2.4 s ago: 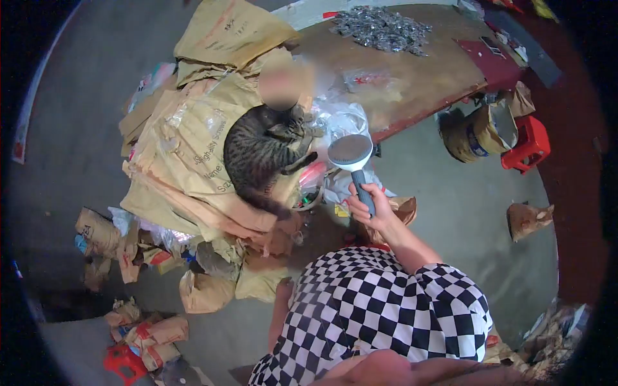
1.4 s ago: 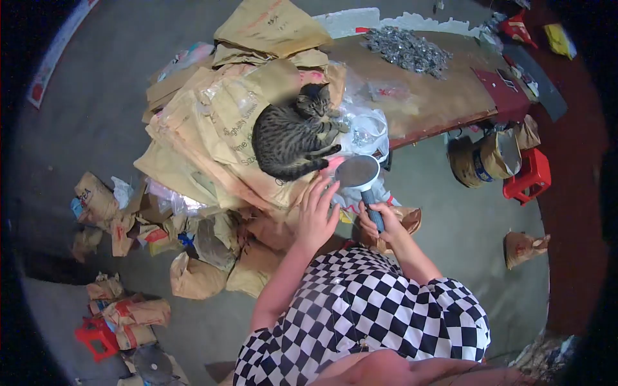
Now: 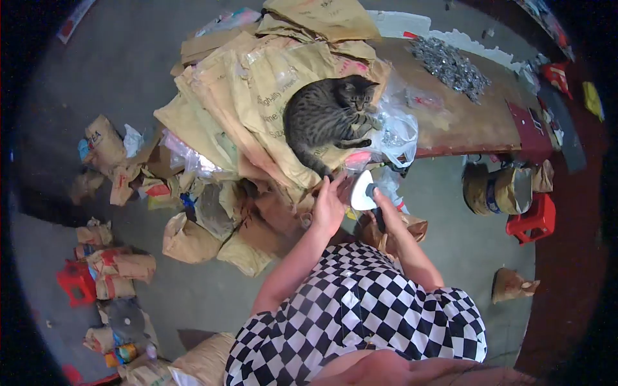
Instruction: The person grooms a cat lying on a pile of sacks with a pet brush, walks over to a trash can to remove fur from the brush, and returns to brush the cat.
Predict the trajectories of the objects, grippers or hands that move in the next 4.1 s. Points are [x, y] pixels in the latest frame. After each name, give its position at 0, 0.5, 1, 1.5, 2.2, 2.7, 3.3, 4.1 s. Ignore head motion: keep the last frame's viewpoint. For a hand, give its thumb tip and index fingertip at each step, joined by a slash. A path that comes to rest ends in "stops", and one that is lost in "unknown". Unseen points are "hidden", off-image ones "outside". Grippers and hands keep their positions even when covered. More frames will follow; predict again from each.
white and grey pet brush: [367, 197] [348, 203] [237, 290] [168, 354] [147, 371] outside outside outside
left hand: [326, 177]/[348, 172] [306, 191]/[323, 181] [218, 312]/[214, 298] [181, 369]/[171, 362] outside/[180, 382] outside outside outside
right hand: [376, 189]/[365, 200] [352, 195]/[340, 201] [224, 283]/[239, 294] [159, 349]/[173, 354] [144, 370]/[150, 370] outside outside outside

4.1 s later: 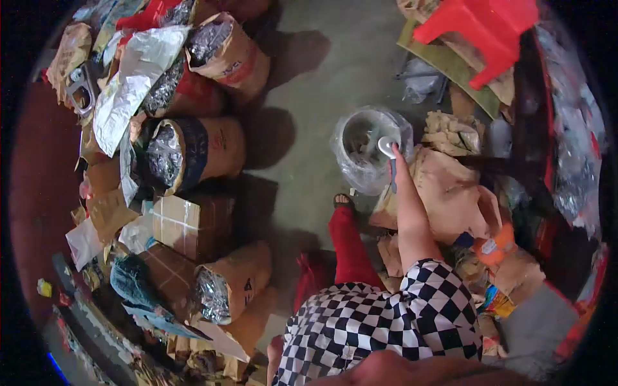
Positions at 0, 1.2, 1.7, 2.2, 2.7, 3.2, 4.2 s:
white and grey pet brush: [390, 155] [383, 151] [388, 151] [391, 153] [395, 162] [363, 206] outside
left hand: [285, 340]/[285, 337] [289, 323]/[288, 317] [291, 323]/[290, 317] [295, 321]/[294, 316] [296, 320]/[295, 314] [303, 330]/[300, 326] outside
right hand: [397, 140]/[393, 157] [389, 139]/[383, 153] [391, 138]/[387, 153] [400, 140]/[389, 154] [396, 155]/[395, 171] [362, 201]/[365, 222] outside

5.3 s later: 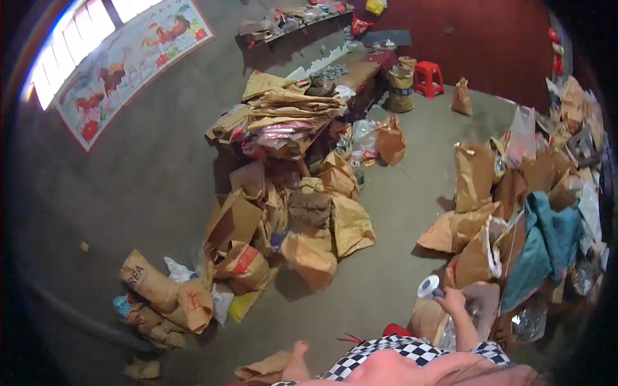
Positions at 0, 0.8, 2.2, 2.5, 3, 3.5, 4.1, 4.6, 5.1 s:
white and grey pet brush: [432, 289] [412, 176] [325, 65] [309, 67] [298, 76] [299, 76] [324, 61] [307, 81] [329, 86]
left hand: [311, 342]/[309, 341] [348, 236]/[348, 235] [343, 166]/[342, 168] [336, 165]/[335, 167] [349, 165]/[348, 168] [353, 164]/[352, 167] [343, 162]/[342, 165] stops
right hand: [436, 299]/[445, 295] [425, 182]/[424, 180] [331, 68]/[331, 65] [315, 69]/[314, 66] [302, 76]/[302, 75] [302, 75]/[302, 75] [333, 65]/[333, 62] [314, 84]/[311, 82] [341, 85]/[336, 83]

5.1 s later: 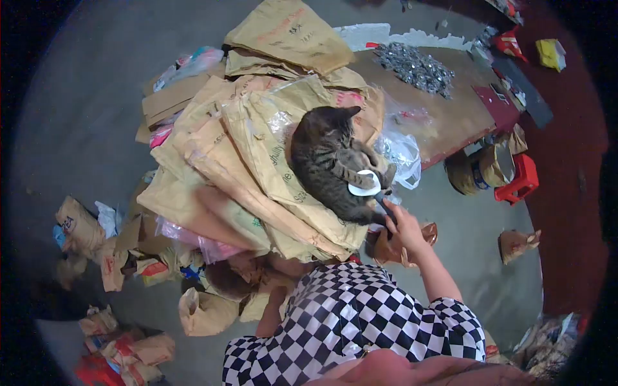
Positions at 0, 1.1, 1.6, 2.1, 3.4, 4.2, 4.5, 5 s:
white and grey pet brush: [370, 189] [355, 163] [419, 196] [292, 166] [390, 163] [357, 213] [400, 219] [347, 128]
right hand: [389, 219]/[388, 202] [375, 197]/[373, 178] [430, 226]/[432, 211] [324, 190]/[307, 174] [404, 199]/[405, 182] [386, 241]/[371, 225] [419, 241]/[413, 224] [363, 147]/[366, 140]

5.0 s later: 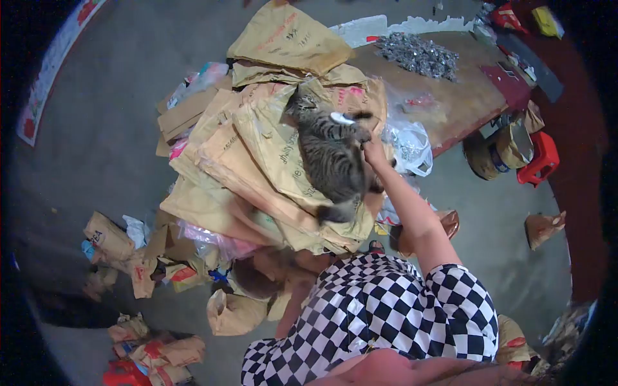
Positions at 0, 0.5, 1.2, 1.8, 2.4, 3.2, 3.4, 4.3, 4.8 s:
white and grey pet brush: [346, 122] [401, 186] [404, 164] [413, 191] [429, 204] [464, 304] [462, 308] [447, 307] [443, 312]
left hand: [312, 286]/[309, 286] [303, 289]/[300, 290] [352, 223]/[341, 208] [372, 201]/[355, 181] [358, 205]/[353, 182] [371, 215]/[370, 192] [397, 244]/[404, 231] [343, 320]/[341, 316] [355, 318]/[354, 314]
right hand: [362, 138]/[366, 130] [414, 206]/[410, 204] [406, 176]/[407, 176] [411, 197]/[415, 193] [436, 209]/[434, 209] [466, 312]/[463, 314] [463, 317]/[461, 317] [445, 320]/[449, 313] [440, 324]/[446, 317]

